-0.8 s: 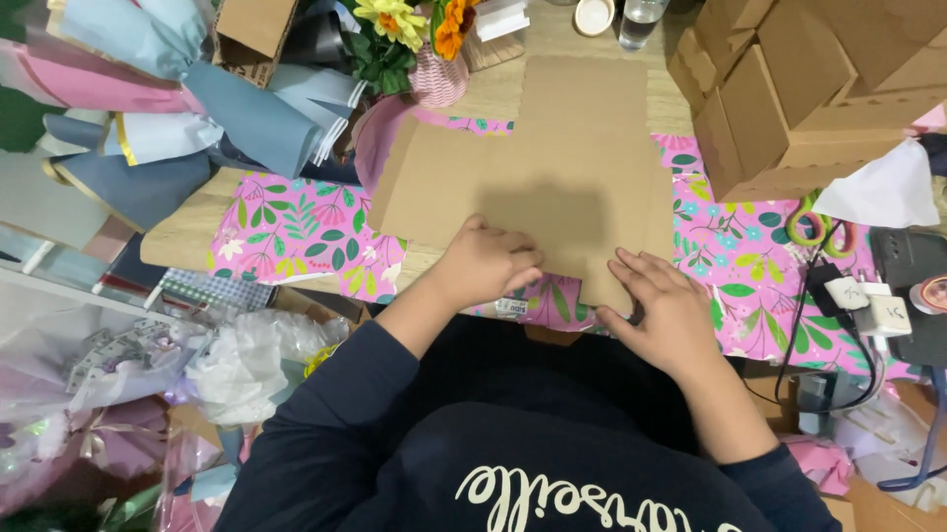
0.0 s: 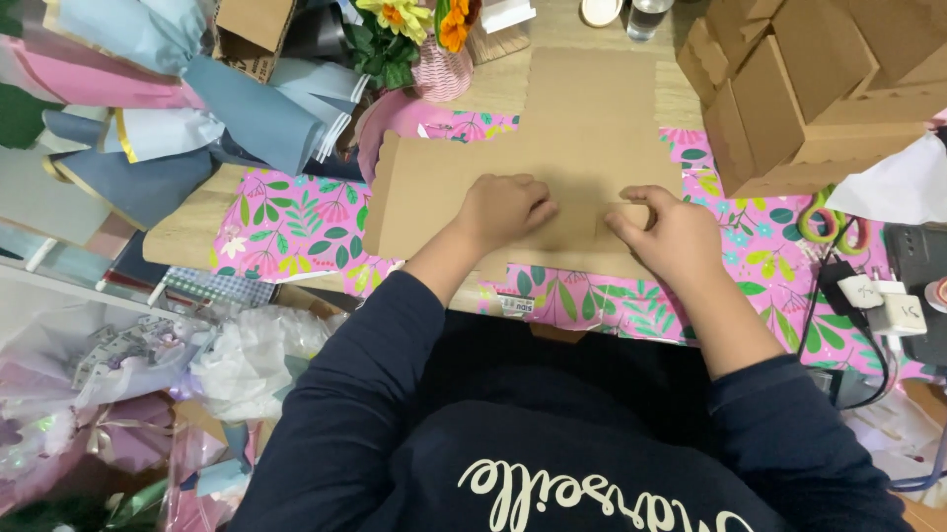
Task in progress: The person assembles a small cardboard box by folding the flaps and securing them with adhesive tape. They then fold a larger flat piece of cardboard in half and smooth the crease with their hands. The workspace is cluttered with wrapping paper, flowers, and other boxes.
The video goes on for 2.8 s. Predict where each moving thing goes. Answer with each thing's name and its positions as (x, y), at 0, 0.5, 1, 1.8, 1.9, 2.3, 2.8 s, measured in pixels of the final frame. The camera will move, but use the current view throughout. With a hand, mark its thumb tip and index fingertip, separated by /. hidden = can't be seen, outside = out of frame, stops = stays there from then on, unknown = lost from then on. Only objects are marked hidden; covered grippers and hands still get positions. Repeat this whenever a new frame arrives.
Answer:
left hand: (552, 203)/(540, 203) (566, 237)/(567, 217) (595, 285)/(574, 220) (562, 282)/(566, 233) (563, 284)/(567, 234) (568, 289)/(562, 234) (555, 275)/(562, 255)
right hand: (607, 216)/(626, 197) (602, 222)/(607, 194) (583, 224)/(594, 195) (570, 228)/(576, 222) (570, 239)/(575, 228) (572, 290)/(576, 254) (589, 286)/(577, 253)

